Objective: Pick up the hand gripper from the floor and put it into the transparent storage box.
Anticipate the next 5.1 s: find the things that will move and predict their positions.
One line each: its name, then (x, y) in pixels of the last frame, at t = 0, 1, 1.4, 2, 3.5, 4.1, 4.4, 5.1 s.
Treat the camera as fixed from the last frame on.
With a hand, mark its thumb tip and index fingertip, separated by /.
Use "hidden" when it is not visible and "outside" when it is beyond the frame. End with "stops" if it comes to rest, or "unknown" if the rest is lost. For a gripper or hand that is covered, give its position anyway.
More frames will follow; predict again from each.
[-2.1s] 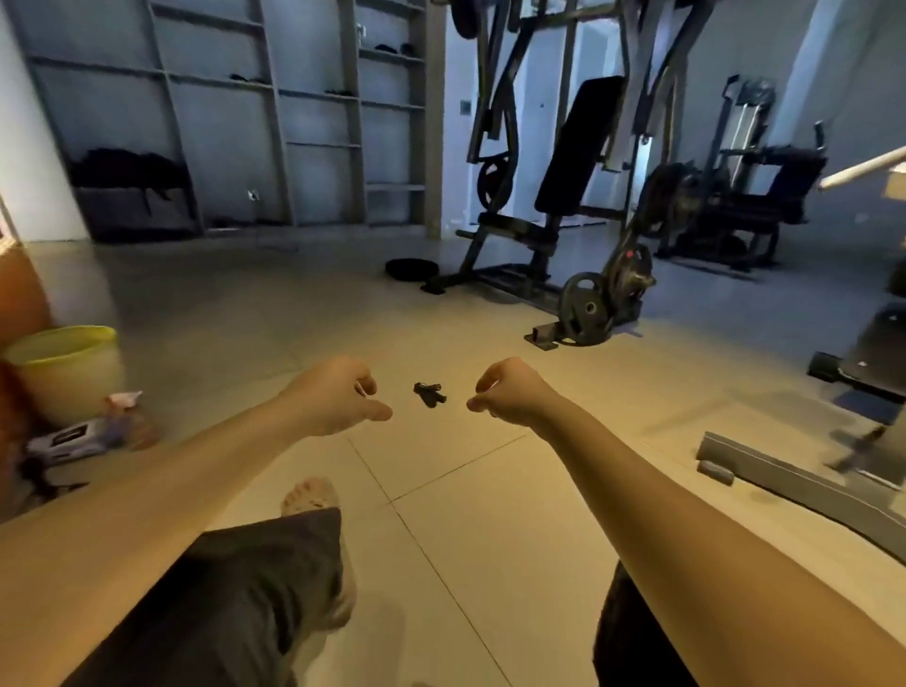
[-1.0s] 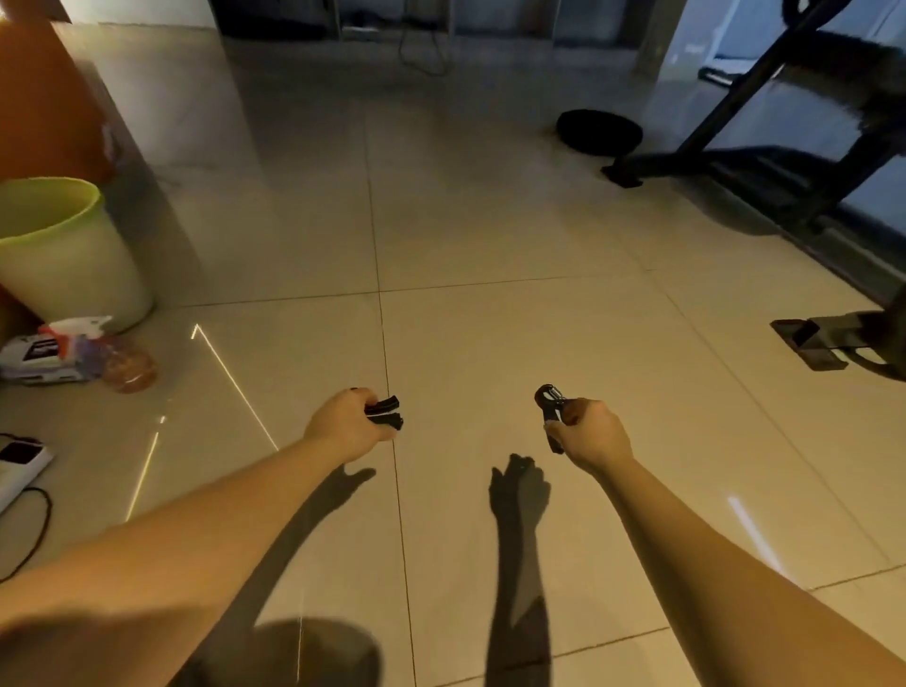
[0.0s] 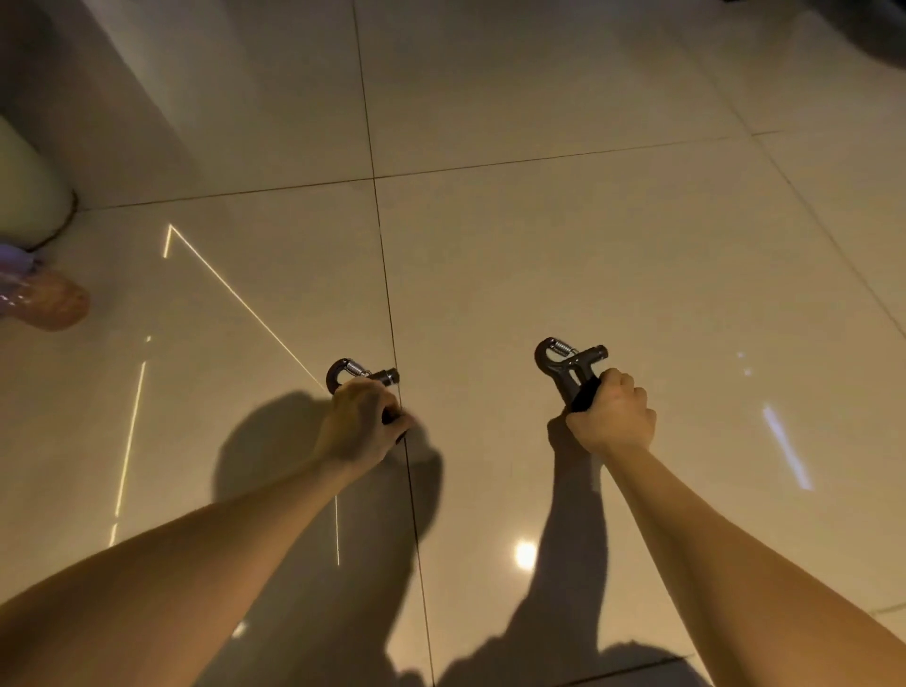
black hand gripper: (572, 373) (543, 446) (659, 664) hidden hidden hidden hidden hidden
black hand gripper: (362, 387) (387, 461) (375, 639) hidden hidden hidden hidden hidden
left hand: (413, 421)/(397, 424) (402, 499)/(364, 473) outside/(332, 668) unknown
right hand: (576, 416)/(601, 394) (517, 495)/(557, 468) outside unknown

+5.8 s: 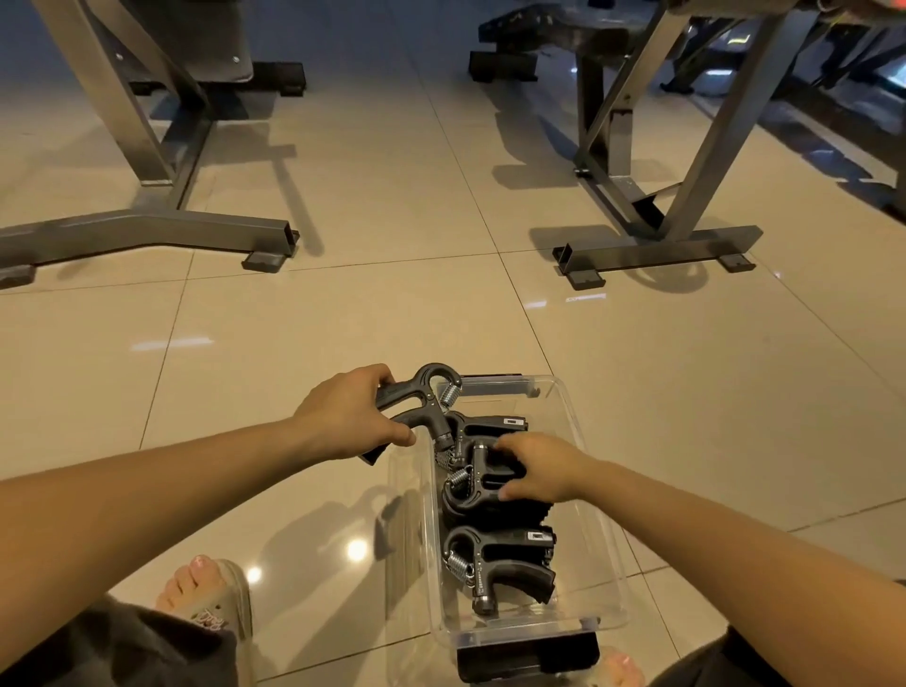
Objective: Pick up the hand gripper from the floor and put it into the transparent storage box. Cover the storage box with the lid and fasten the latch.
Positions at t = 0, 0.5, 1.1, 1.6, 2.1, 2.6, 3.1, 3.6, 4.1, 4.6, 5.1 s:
black hand gripper: (420, 405) (430, 381) (451, 411) (480, 382) (490, 374) (476, 418) (472, 431) (481, 432) stops
left hand: (418, 433)/(394, 398) (439, 404)/(412, 385) (412, 399)/(429, 361) (441, 380)/(438, 366) (465, 354)/(468, 361) (446, 454)/(428, 406) (438, 485)/(424, 420) (491, 472)/(480, 403) (785, 686)/(756, 617) outside outside
right hand: (497, 490)/(496, 448) (456, 368)/(457, 380) (452, 364)/(437, 377) (503, 333)/(479, 370) (515, 397)/(512, 331) (498, 429)/(515, 406) (489, 445)/(506, 414) (583, 411)/(599, 388) outside outside outside

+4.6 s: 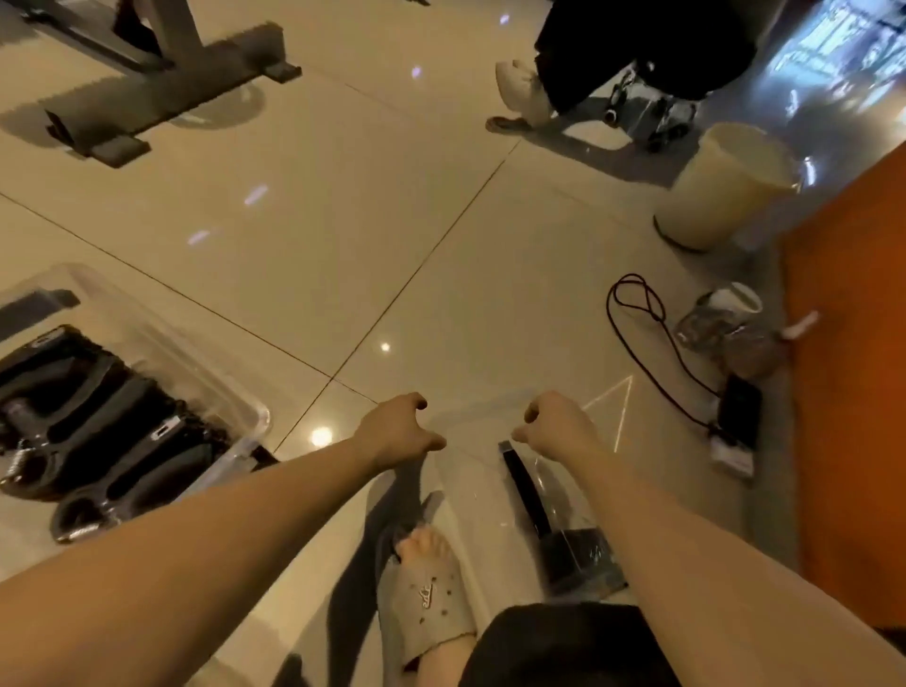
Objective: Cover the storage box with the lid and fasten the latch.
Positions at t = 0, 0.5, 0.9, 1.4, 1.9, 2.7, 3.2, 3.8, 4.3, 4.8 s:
transparent storage box: (106, 425) (106, 425) (106, 425) (106, 425) (106, 425) (48, 526) (14, 547) outside outside outside
clear lid with black handle: (521, 499) (508, 474) (440, 325) (100, 350) (26, 428) outside outside outside outside outside
left hand: (448, 440)/(423, 403) (462, 480)/(445, 436) (391, 357)/(348, 326) (52, 403)/(34, 374) outside outside outside outside outside outside
right hand: (512, 434)/(529, 429) (516, 457)/(523, 453) (438, 303)/(445, 293) (131, 302)/(137, 289) (33, 401)/(45, 376) outside outside outside/(9, 363) outside/(5, 370) outside

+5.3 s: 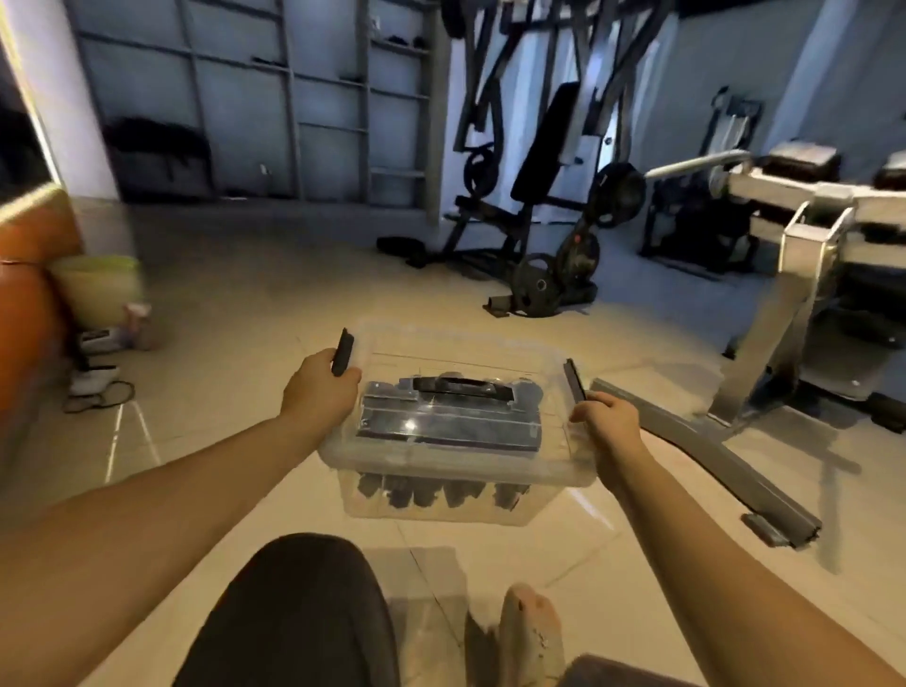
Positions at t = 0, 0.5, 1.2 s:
transparent storage box: (453, 436) (172, 514) outside
clear lid with black handle: (456, 401) (160, 479) outside
left hand: (356, 364)/(348, 354) outside outside
right hand: (572, 420)/(569, 400) (287, 422)/(276, 398) (61, 525)/(41, 520)

